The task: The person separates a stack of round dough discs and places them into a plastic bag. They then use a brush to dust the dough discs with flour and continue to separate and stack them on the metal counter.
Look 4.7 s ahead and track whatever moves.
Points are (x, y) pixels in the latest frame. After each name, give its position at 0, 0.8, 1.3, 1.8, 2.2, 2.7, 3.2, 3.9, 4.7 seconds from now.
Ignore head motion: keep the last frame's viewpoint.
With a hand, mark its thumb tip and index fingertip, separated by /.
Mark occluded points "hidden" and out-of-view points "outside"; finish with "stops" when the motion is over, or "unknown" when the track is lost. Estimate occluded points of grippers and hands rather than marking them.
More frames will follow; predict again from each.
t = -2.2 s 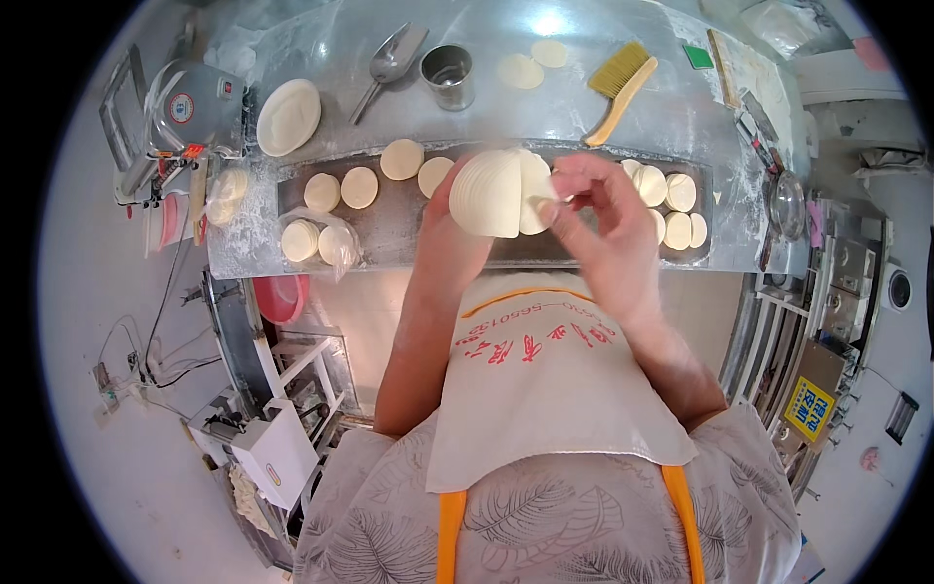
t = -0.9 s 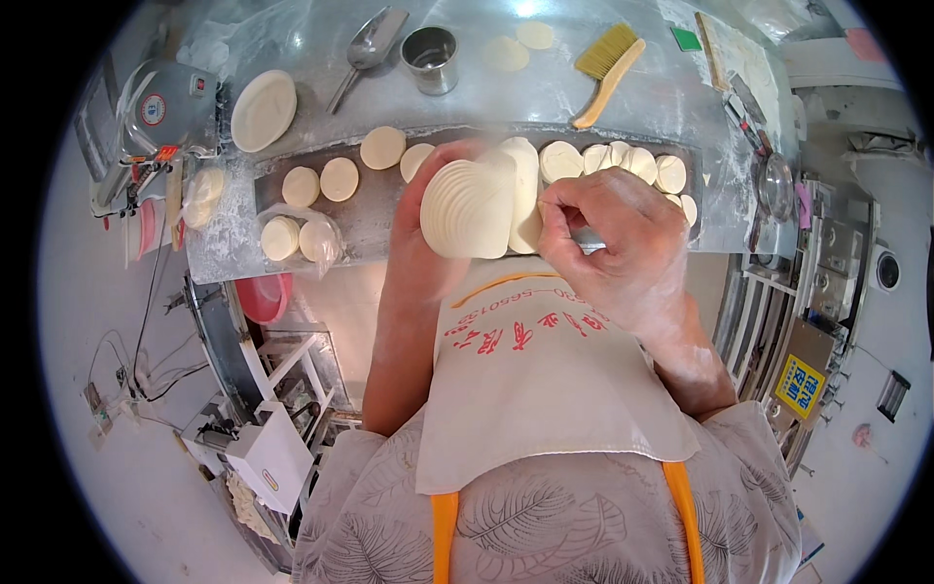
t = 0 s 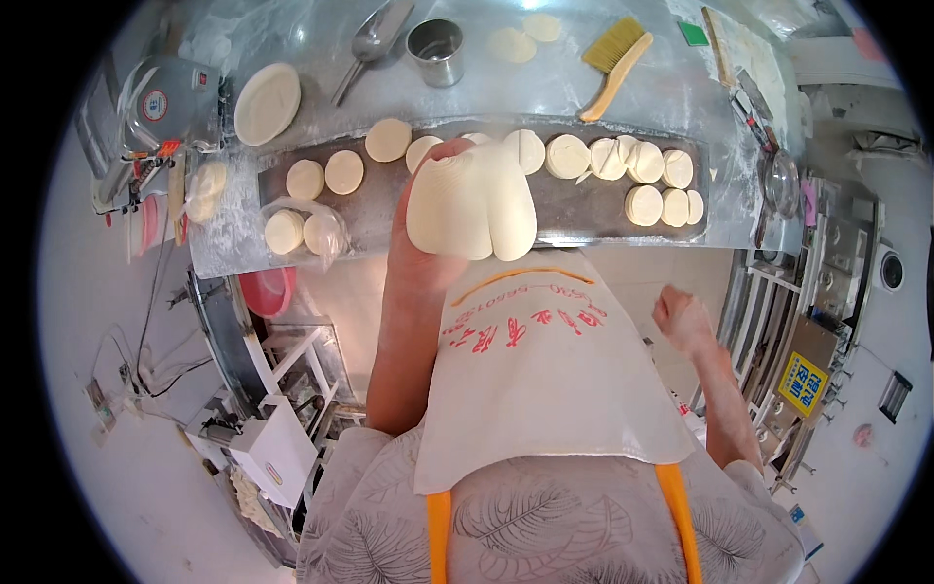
stack of round dough discs: (471, 201) (508, 239) (506, 237) (499, 237) (455, 248) (378, 261) (375, 287) (321, 236) (330, 232)
left hand: (429, 184)/(468, 147) (508, 224)/(515, 181) (496, 224)/(510, 176) (490, 223)/(500, 176) (441, 235)/(459, 197) (366, 255)/(348, 239) (358, 287)/(347, 283) (313, 246)/(327, 241) (334, 242)/(331, 254)
right hand: (666, 303)/(667, 305) (572, 235)/(583, 202) (574, 220)/(575, 199) (564, 220)/(569, 193) (526, 210)/(502, 189) (468, 206)/(459, 203) (371, 263)/(361, 275) (318, 229)/(317, 218) (333, 217)/(324, 206)

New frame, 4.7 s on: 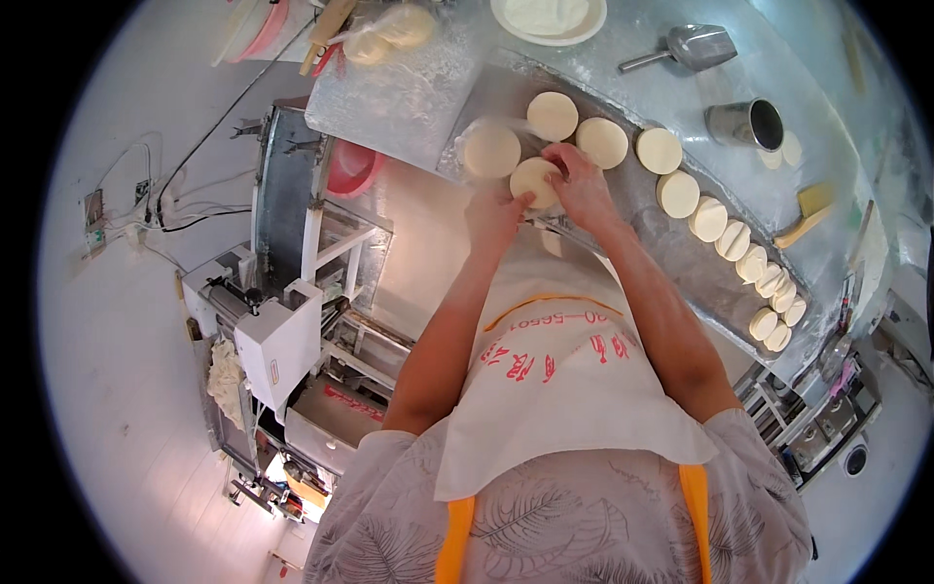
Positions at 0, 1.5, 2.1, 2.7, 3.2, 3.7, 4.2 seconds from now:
stack of round dough discs: (536, 184) (526, 184) (413, 100) (396, 76) hidden hidden hidden
clear plastic bag with dough discs: (506, 164) (495, 169) (382, 103) (371, 87) (383, 95) (394, 94) (397, 104)
left hand: (534, 197)/(516, 202) (442, 137)/(451, 151) (321, 102)/(330, 103) (326, 108)/(326, 104) (363, 85)/(373, 73) (376, 79)/(389, 71) (377, 79)/(384, 72)
right hand: (554, 174)/(549, 156) (571, 211)/(563, 207) (442, 85)/(439, 90) (420, 68)/(434, 66) (396, 63)/(384, 51) (377, 76)/(381, 83) (390, 97)/(398, 95)

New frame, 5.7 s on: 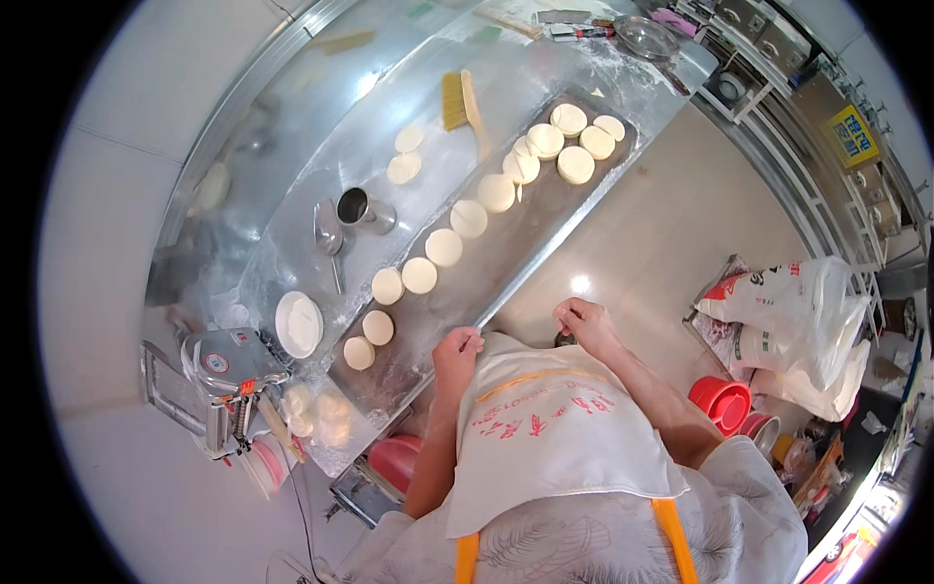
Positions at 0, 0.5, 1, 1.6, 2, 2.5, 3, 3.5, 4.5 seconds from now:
empty clear plastic bag: hidden hidden hidden hidden hidden outside outside outside (590, 74)
partial dough disc: (610, 127) (610, 127) (603, 125) (596, 140) hidden hidden hidden hidden hidden
left hand: (472, 338)/(476, 333) (515, 226)/(516, 224) (555, 197)/(555, 199) (586, 193)/(585, 197) (585, 219)/(585, 223) (609, 228)/(608, 232) (610, 216)/(609, 219) (613, 212)/(608, 215) (585, 76)/(594, 79)
right hand: (560, 313)/(559, 319) (601, 189)/(601, 192) (608, 141)/(608, 138) (602, 169)/(603, 165) (548, 58)/(549, 63) outside outside outside (634, 108)/(621, 111)

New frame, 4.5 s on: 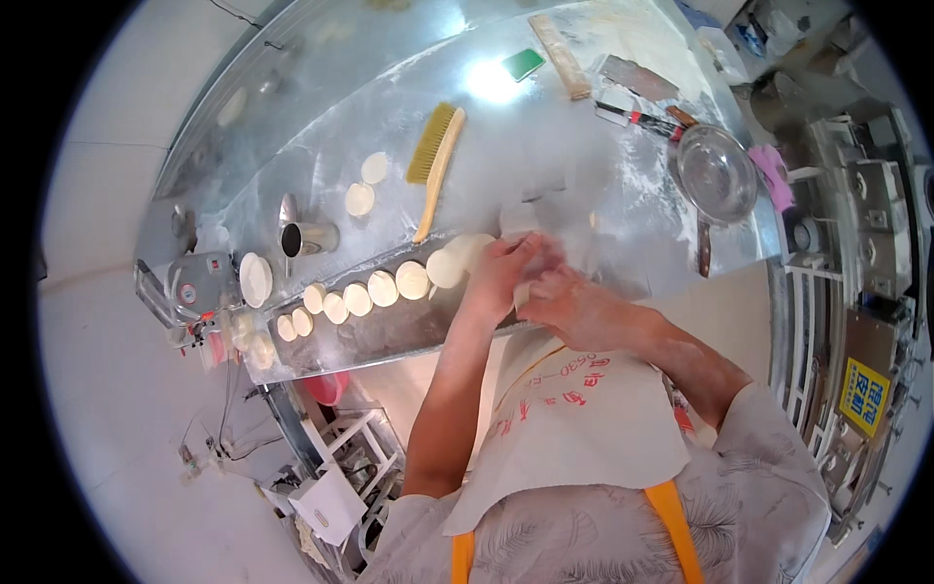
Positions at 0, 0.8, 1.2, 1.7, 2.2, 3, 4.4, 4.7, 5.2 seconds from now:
empty clear plastic bag: (543, 241) (561, 383) (604, 340) (662, 317) (650, 319) (630, 325) (634, 315) (635, 309) (628, 303)
left hand: (535, 241)/(551, 242) (515, 362)/(531, 350) (571, 329)/(578, 316) (626, 311)/(633, 289) (599, 308)/(603, 281) (592, 302)/(597, 284) (608, 299)/(607, 290) stops
right hand: (549, 325)/(527, 322) (573, 349)/(570, 337) (612, 312)/(603, 305) (656, 292)/(637, 287) (643, 292)/(637, 287) (629, 284)/(620, 278) (621, 304)/(625, 294) (630, 312)/(628, 303) (632, 291)/(633, 283)

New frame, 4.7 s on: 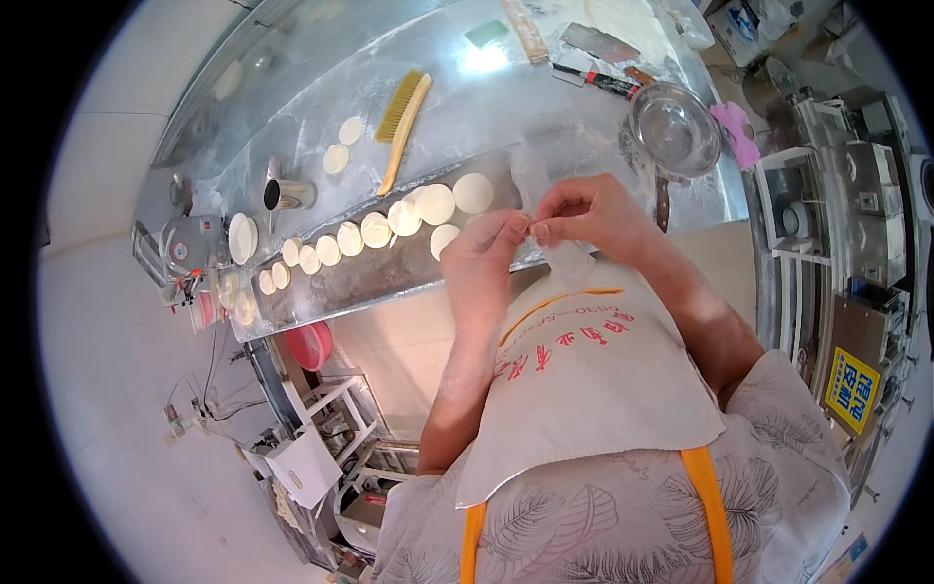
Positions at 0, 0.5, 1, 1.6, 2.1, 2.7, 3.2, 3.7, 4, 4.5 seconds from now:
empty clear plastic bag: (552, 234) (548, 228) (542, 218) (553, 224) (517, 168) (558, 225) (563, 209) (571, 211) (549, 220) (376, 281)
left hand: (516, 220)/(521, 217) (519, 221)/(523, 217) (490, 218)/(492, 211) (499, 175)/(499, 176) (471, 177)/(453, 164) (495, 227)/(494, 228) (505, 214)/(501, 222) (513, 214)/(511, 228) (510, 239)/(503, 246) (372, 283)/(375, 290)
right hand: (541, 232)/(543, 227) (549, 216)/(552, 210) (607, 190)/(604, 175) (571, 213)/(557, 187) (592, 146)/(577, 121) (616, 221)/(612, 219) (606, 202)/(608, 184) (619, 205)/(617, 180) (600, 222)/(589, 183) (427, 262)/(420, 230)

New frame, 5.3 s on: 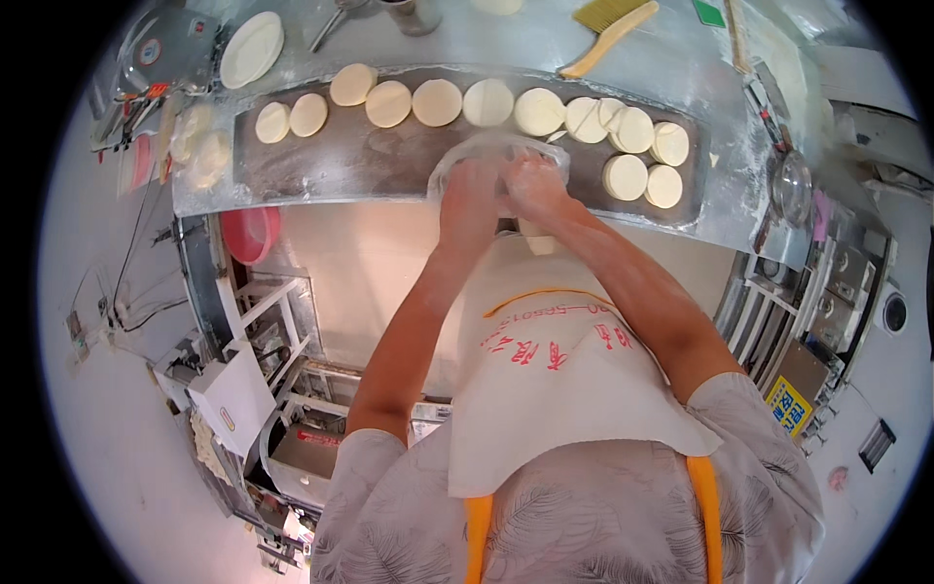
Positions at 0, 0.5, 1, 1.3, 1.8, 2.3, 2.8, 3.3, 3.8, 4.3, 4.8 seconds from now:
stack of round dough discs: (625, 178) (625, 178) (625, 178) (611, 191) (592, 233) (627, 164) (657, 85) (710, 122) (689, 110) (696, 126) (691, 158)
wooden brush with yellow bristles: (613, 29) (613, 29) (613, 29) (613, 29) (613, 29) (615, 18) (755, 97) (781, 136) (782, 132) (817, 93) (796, 147)
left hand: (490, 189)/(483, 165) (500, 185)/(492, 167) (583, 240)/(581, 241) (592, 217)/(590, 217) (584, 238)/(571, 232) (600, 184)/(590, 161) (631, 95)/(627, 72) (701, 110)/(699, 104) (683, 129)/(681, 101) (655, 97)/(683, 97) (668, 113)/(692, 106)
right hand: (508, 198)/(495, 159) (625, 181)/(623, 172) (627, 166)/(634, 168) (615, 182)/(619, 172) (608, 180)/(606, 180) (599, 35)/(607, 46) (775, 161)/(761, 178) (836, 199)/(831, 197) (844, 203)/(839, 197) (844, 189)/(841, 191) (857, 220)/(849, 213)

